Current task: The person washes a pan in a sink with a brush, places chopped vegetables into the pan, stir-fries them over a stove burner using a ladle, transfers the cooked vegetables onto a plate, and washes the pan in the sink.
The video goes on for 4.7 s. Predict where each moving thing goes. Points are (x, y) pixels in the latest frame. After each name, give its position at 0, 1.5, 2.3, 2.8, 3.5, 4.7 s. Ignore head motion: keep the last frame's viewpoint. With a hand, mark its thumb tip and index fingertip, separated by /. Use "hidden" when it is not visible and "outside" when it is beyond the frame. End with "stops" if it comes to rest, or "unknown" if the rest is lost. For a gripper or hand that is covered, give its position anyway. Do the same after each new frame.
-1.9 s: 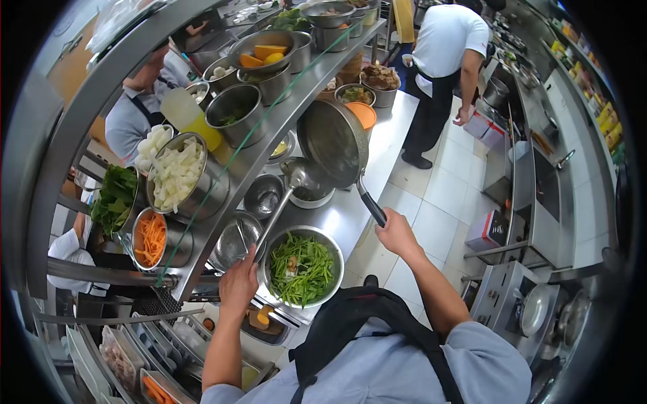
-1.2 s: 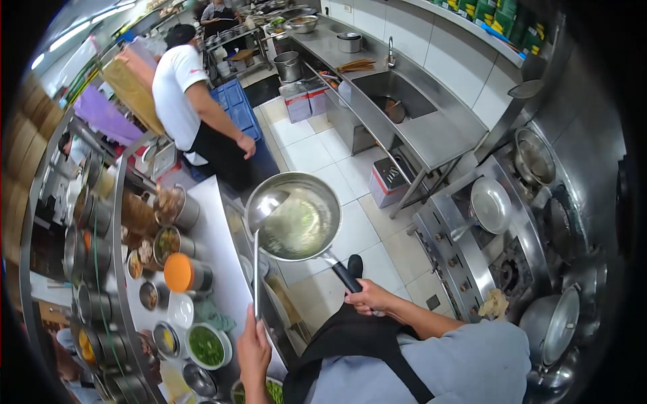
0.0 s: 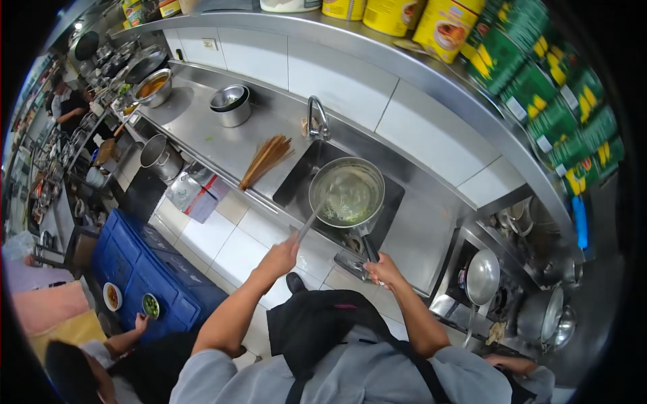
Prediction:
black-handled frying pan: (348, 194) (338, 191) (334, 189) (331, 197) (327, 188) (317, 177)
steel ladle with wooden grip: (319, 210) (318, 195) (306, 185) (319, 186) (325, 192) (333, 198)
bamboo wok brush: (266, 160) (266, 160) (266, 160) (266, 160) (266, 160) (329, 198)
left hand: (298, 245)/(296, 230) (297, 217)/(293, 216) (288, 205)/(282, 210) (316, 208)/(315, 216) (321, 134)/(321, 127) (316, 211)/(324, 197)
right hand: (365, 267)/(369, 264) (364, 244)/(366, 242) (359, 240)/(362, 238) (353, 242)/(356, 238) (342, 210)/(335, 214) (346, 216)/(350, 222)

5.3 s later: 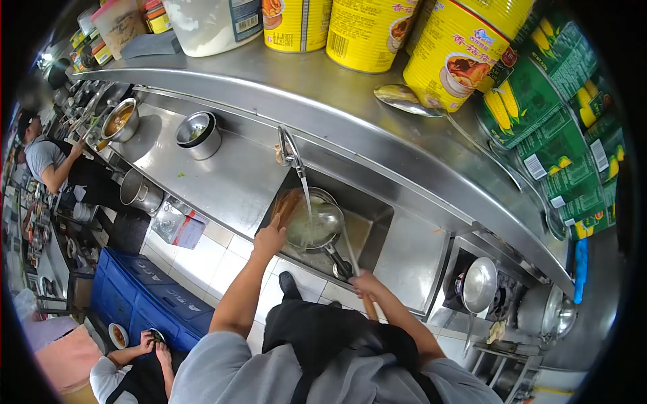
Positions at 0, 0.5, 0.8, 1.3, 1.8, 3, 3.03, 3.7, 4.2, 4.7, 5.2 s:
steel ladle with wooden grip: (345, 237) (349, 222) (344, 214) (348, 216) (341, 235) (343, 233) (340, 232) (345, 234) (346, 232) (345, 227) (325, 230)
bamboo wok brush: (286, 210) (302, 217) (280, 210) (296, 213) (311, 206) (300, 194) (290, 197) (295, 203) (307, 206) (290, 196) (311, 210)
left hand: (283, 230)/(276, 214) (296, 241)/(290, 227) (275, 234)/(271, 217) (277, 229)/(279, 213) (285, 214)/(288, 201) (276, 218)/(280, 204) (274, 219)/(278, 205) (278, 231)/(279, 216) (281, 228)/(280, 214) (271, 219)/(268, 203) (291, 234)/(291, 217)
right hand: (346, 280)/(352, 284) (376, 263)/(379, 257) (375, 250)/(384, 249) (370, 248)/(380, 254) (368, 263)/(379, 264) (365, 267)/(373, 269) (364, 268)/(372, 270) (360, 275)/(365, 284) (356, 268)/(359, 274) (362, 261)/(359, 275) (336, 247)/(342, 261)

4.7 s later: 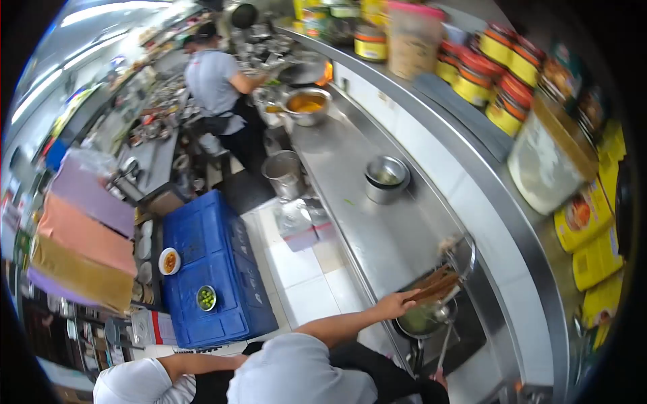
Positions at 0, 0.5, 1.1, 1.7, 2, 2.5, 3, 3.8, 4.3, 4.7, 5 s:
steel ladle with wooden grip: (448, 335) (448, 337) (450, 336) (447, 339) (452, 334) (439, 334) (441, 335) (464, 371) outside outside outside
bamboo wok brush: (433, 288) (435, 307) (427, 313) (410, 249) stops
chrome faucet handle: (449, 247) (449, 247) (449, 247) (449, 247) (449, 247) (449, 247) (449, 247) (444, 259) (458, 267) stops
left hand: (414, 302)/(419, 286) (414, 319)/(424, 306) (407, 314)/(421, 305) (438, 297)/(444, 291) (441, 303)/(439, 300) (458, 298)/(452, 300) (440, 322)/(443, 321) (456, 246)/(459, 249) outside outside outside
right hand: (440, 369)/(429, 377) (445, 354)/(442, 367) (445, 359)/(450, 366) (442, 361)/(444, 372) (444, 363)/(449, 373) (427, 357)/(430, 365) (430, 365)/(437, 361) outside outside outside unknown

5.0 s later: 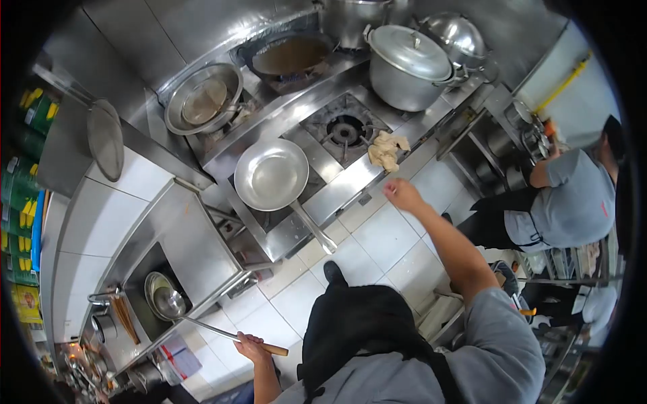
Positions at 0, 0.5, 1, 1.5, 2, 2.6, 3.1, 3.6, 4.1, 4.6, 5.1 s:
steel ladle with wooden grip: (202, 324) (257, 382) (291, 350) (323, 313) (388, 228) (398, 191) (391, 173) (394, 164) (281, 83) (285, 75) (287, 82)
beige cloth rag: (387, 150) (387, 150) (387, 150) (387, 150) (386, 189) (410, 136) (387, 159) (411, 134) (379, 151) (384, 154) (384, 154)
left hand: (239, 332)/(243, 336) (259, 389)/(254, 382) (215, 366)/(208, 359) (337, 353)/(336, 355) (402, 278)/(400, 278) (421, 263)/(416, 260) (424, 222)/(419, 221) (422, 229)/(418, 225) (306, 92)/(304, 95) (305, 76)/(304, 78) (300, 74)/(310, 77)
right hand: (384, 192)/(387, 189) (316, 228)/(310, 235) (313, 228)/(307, 235) (380, 177)/(380, 171) (391, 193)/(389, 183) (420, 136)/(425, 127) (400, 148)/(392, 157) (416, 123)/(410, 124) (383, 153)/(384, 142) (429, 238)/(433, 236) (431, 242)/(430, 242)

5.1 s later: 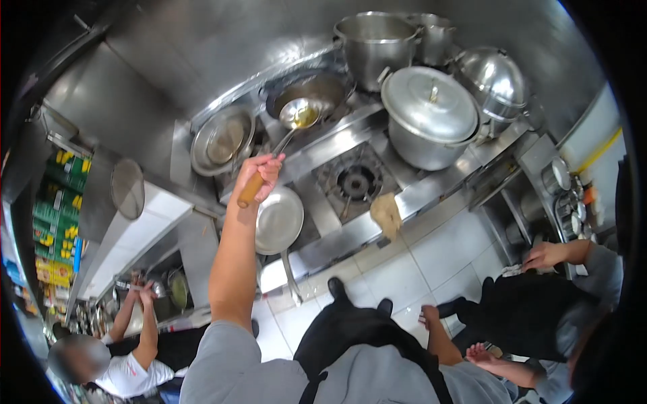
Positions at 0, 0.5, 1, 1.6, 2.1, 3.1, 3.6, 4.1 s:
steel ladle with wooden grip: (284, 141) (261, 242) (240, 237) (327, 196) (332, 213) (325, 212) stops
large steel mixing bowl: hidden hidden outside outside outside (276, 213) (259, 202) (283, 194)
chopped green vegetables: hidden hidden outside outside outside (287, 210) (275, 230) (269, 223)
left hand: (268, 157)/(280, 157) (241, 271)/(250, 269) (248, 272)/(246, 265) (349, 228)/(351, 233) (360, 264)/(360, 248) (264, 231)/(251, 206) (264, 213)/(260, 198) (274, 186)/(274, 181)
right hand: (420, 309)/(420, 307) (402, 310)/(402, 309) (360, 387)/(357, 388) outside outside (291, 238)/(302, 222) (274, 228)/(278, 201) (301, 214)/(307, 194)

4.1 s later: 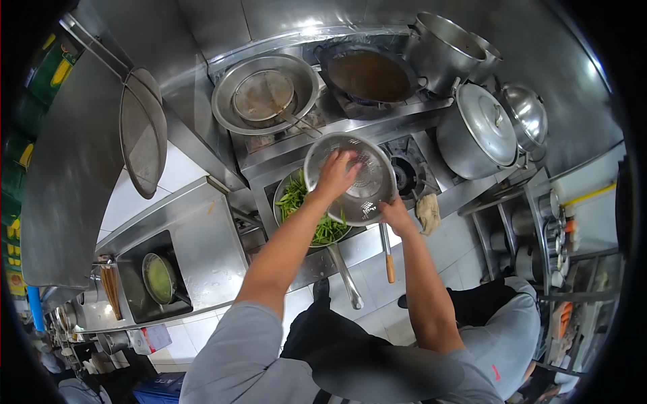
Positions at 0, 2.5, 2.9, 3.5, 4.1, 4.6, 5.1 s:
steel ladle with wooden grip: (385, 237) hidden hidden (370, 206) (404, 107) (386, 100) (389, 114)

